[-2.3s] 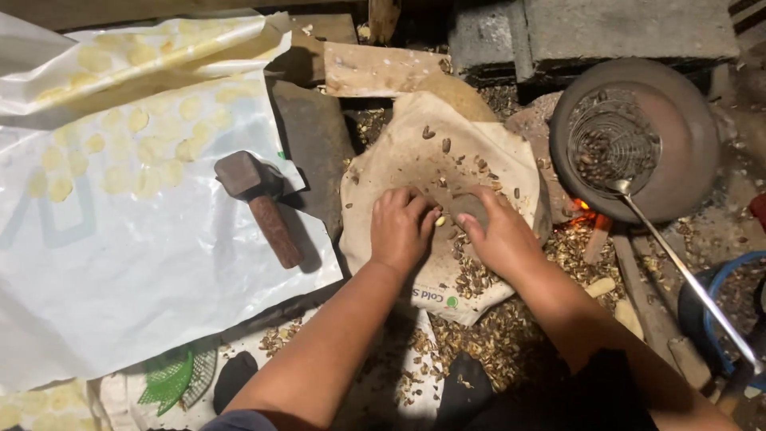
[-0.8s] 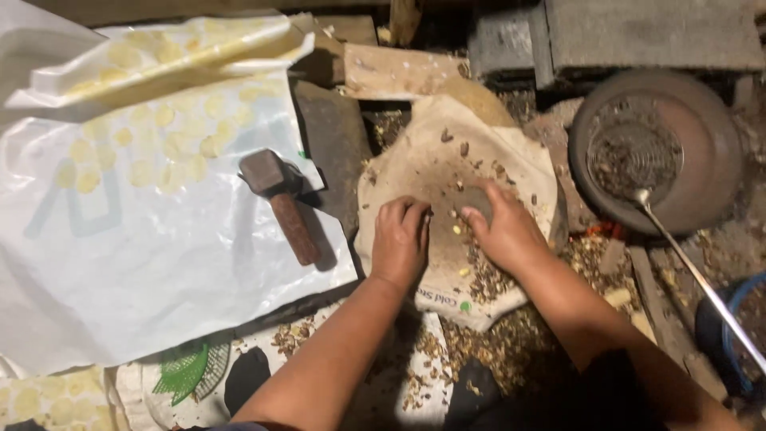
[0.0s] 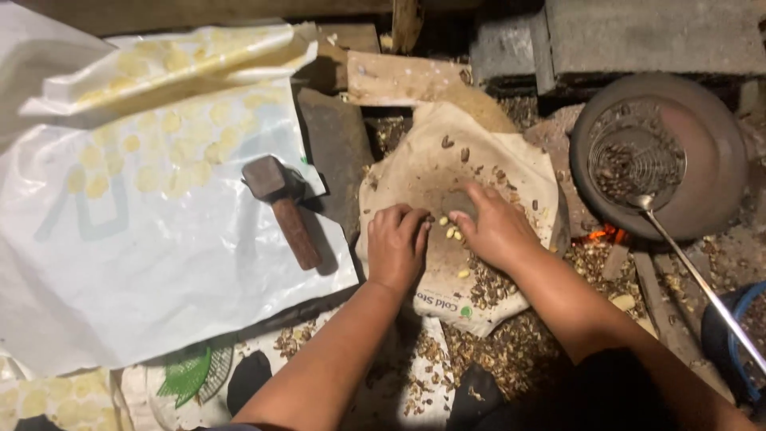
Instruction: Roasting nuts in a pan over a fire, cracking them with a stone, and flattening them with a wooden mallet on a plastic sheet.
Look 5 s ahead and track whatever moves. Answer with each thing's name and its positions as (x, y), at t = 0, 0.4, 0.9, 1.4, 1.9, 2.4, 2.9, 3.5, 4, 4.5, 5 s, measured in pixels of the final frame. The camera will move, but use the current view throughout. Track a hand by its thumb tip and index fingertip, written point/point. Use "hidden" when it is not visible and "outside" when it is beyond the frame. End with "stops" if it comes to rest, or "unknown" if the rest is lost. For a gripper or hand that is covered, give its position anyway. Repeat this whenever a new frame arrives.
round grey stone: (461, 205) (451, 213) (454, 201) (469, 227) (450, 199) (468, 208) (458, 208) (440, 203) (454, 212) (478, 174) (443, 201)
left hand: (428, 226)/(427, 216) (434, 230)/(425, 210) (439, 233)/(430, 214) (440, 228)/(434, 219) (422, 232)/(425, 212) (447, 228)/(430, 209) (419, 227)/(417, 218) (413, 228)/(414, 214) (425, 224)/(417, 213) (410, 219)/(405, 214) (408, 212)/(408, 197)
right hand: (456, 218)/(455, 188) (444, 232)/(442, 201) (455, 218)/(455, 189) (460, 240)/(461, 208) (448, 217)/(448, 182) (465, 226)/(467, 190) (458, 225)/(465, 199) (439, 221)/(444, 189) (445, 225)/(448, 194) (472, 191)/(486, 155) (439, 221)/(443, 190)

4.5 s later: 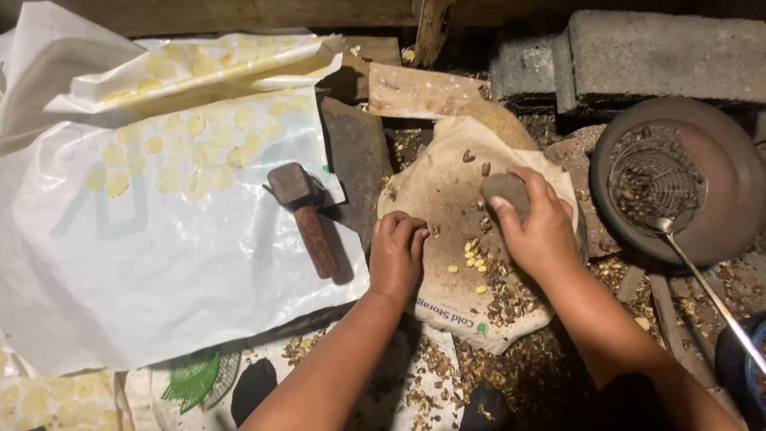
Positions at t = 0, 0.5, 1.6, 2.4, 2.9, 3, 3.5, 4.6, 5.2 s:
round grey stone: (504, 193) (466, 218) (518, 190) (535, 202) (555, 219) stops
long flat firewood stick: (670, 321) (670, 321) (670, 321) (670, 321) (670, 321) (670, 321) (670, 321) (670, 321) (685, 329)
left hand: (430, 233)/(424, 228) (428, 226)/(429, 211) (443, 226)/(438, 224) (446, 226)/(438, 225) (449, 225)/(440, 225) (449, 229)/(442, 223) (466, 290)/(486, 293) (474, 320)/(490, 312) (464, 318)/(480, 307)
right hand: (495, 209)/(511, 174) (458, 237)/(464, 206) (517, 205)/(521, 174) (515, 212)/(523, 197) (483, 237)/(486, 235) (490, 255)/(490, 257) (513, 301)/(506, 302) (636, 298)/(632, 303) (662, 300)/(664, 285)

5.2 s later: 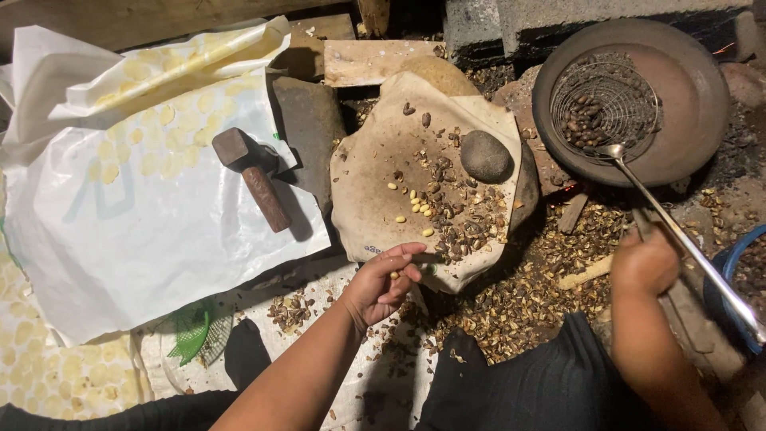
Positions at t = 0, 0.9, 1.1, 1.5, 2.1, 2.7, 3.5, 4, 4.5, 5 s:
square-headed mallet with wooden handle: (243, 159) (243, 159) (243, 159) (243, 159) (243, 159) (243, 159) (243, 159) (243, 159) (243, 159) (271, 167)
handful of pale shelled kernels: (420, 205) (420, 205) (420, 205) (420, 205) (420, 205) (420, 205) (392, 217) (403, 233) outside (171, 130)
left hand: (406, 259)/(423, 248) (381, 228)/(391, 227) (404, 229)/(402, 220) (400, 214)/(400, 210) (401, 196)/(398, 188) (405, 200)/(404, 196) (390, 214)/(392, 214) (413, 208)/(426, 209) (14, 114)/(66, 108) (234, 136)/(236, 128)
right hand: (637, 235)/(638, 220) (490, 246)/(486, 241) (438, 234)/(434, 227) (434, 213)/(430, 202) (449, 213)/(447, 206) (450, 211)/(444, 200) (425, 233)/(421, 223) (456, 214)/(447, 195) (254, 211)/(289, 188) (262, 191)/(297, 180)

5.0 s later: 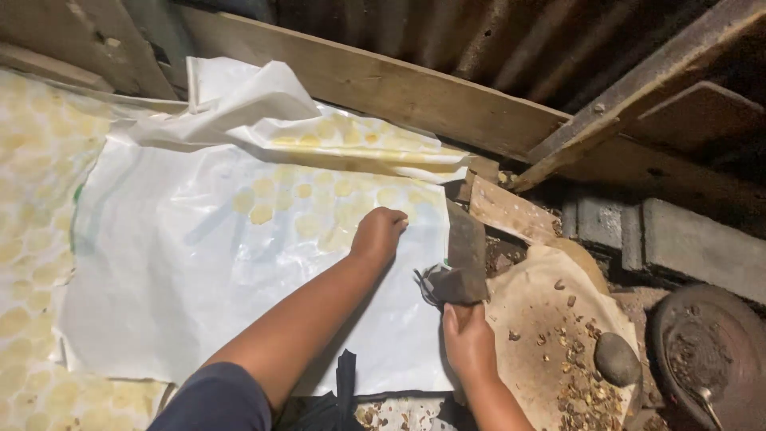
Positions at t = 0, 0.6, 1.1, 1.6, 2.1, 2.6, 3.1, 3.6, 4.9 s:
square-headed mallet with wooden handle: (457, 286) (444, 207) (472, 193) (453, 233) (478, 204) (440, 212) (481, 196) (418, 221) (391, 238)
handful of pale shelled kernels: (401, 223) (379, 221) (353, 218) (353, 218) (353, 218) (353, 218) (353, 218) hidden hidden
left hand: (401, 226)/(403, 219) (396, 234)/(394, 230) (419, 232)/(421, 232) (378, 234)/(380, 225) (415, 237)/(417, 218) (371, 237)/(370, 229) (397, 248)/(395, 227) (354, 253)/(356, 245) (348, 272)/(347, 268)
right hand: (443, 305)/(465, 302) (437, 227)/(459, 229) (459, 219)/(480, 230) (441, 250)/(463, 253) (466, 229)/(481, 238) (432, 239)/(457, 238) (452, 229)/(462, 231) (413, 245)/(435, 245) (385, 260)/(405, 267)

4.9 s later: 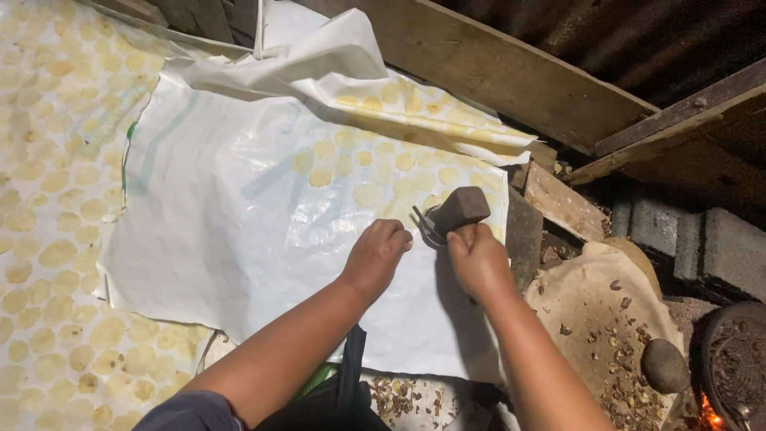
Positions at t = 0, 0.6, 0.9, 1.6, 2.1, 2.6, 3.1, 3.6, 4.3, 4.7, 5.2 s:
square-headed mallet with wooden handle: (460, 212) (443, 217) (444, 240) (452, 201) (417, 218) (454, 184) (396, 195) (416, 268) (453, 284) (481, 292) (478, 298)
left hand: (410, 242)/(408, 237) (372, 255)/(370, 243) (357, 258)/(360, 245) (388, 232)/(394, 209) (357, 255)/(361, 245) (367, 229)/(363, 198) (321, 225)/(330, 201) (320, 230)/(329, 207) outside (326, 392)/(351, 366) (334, 366)/(336, 358)
right hand: (454, 235)/(470, 244) (436, 253)/(456, 260) (439, 262)/(456, 262) (436, 234)/(459, 242) (413, 243)/(435, 243) (423, 216)/(447, 232) (387, 236)/(413, 233) (410, 299)/(430, 300) (454, 320)/(477, 308) (479, 327)/(505, 309) (469, 329)/(496, 318)

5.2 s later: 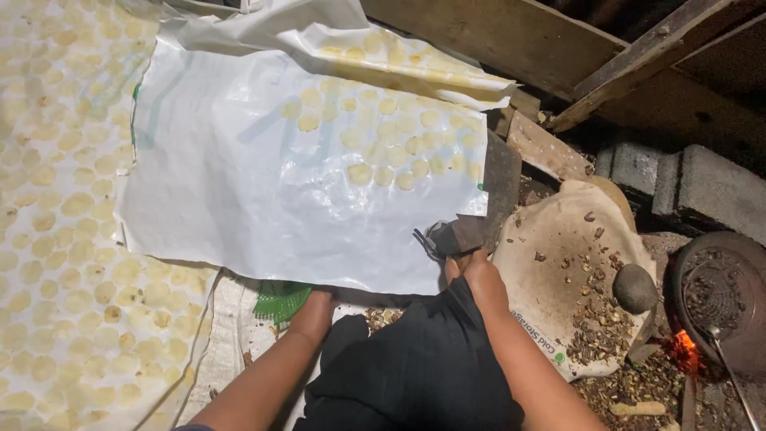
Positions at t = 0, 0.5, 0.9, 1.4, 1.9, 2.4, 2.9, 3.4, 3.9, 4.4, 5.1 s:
square-headed mallet with wooden handle: (457, 237) (454, 228) (407, 193) (359, 145) (369, 46) (318, 78) (352, 150) (531, 192) (493, 139) (438, 181) (456, 199)
folded white plastic sheet with flattened nuts: (305, 156) (305, 156) (305, 156) (305, 156) (305, 156) (305, 156) (305, 156) (305, 156) (311, 146) (307, 137) (345, 125)
left hand: (331, 309)/(333, 304) (294, 345)/(303, 344) (251, 314)/(261, 316) (233, 232)/(238, 222) (317, 135)/(319, 129) (158, 152)/(168, 144) (254, 155)/(261, 145) (461, 169)/(459, 168) (414, 127)/(404, 103) (399, 117)/(382, 86) (466, 207)/(493, 161)
right hand: (449, 263)/(475, 255) (448, 258)/(468, 259) (406, 223)/(425, 224) (365, 178)/(387, 180) (353, 96)/(374, 97) (322, 110)/(349, 113) (358, 182)/(379, 182) (513, 214)/(525, 233) (480, 162)/(499, 169) (434, 207)/(447, 209) (626, 333)/(630, 323)

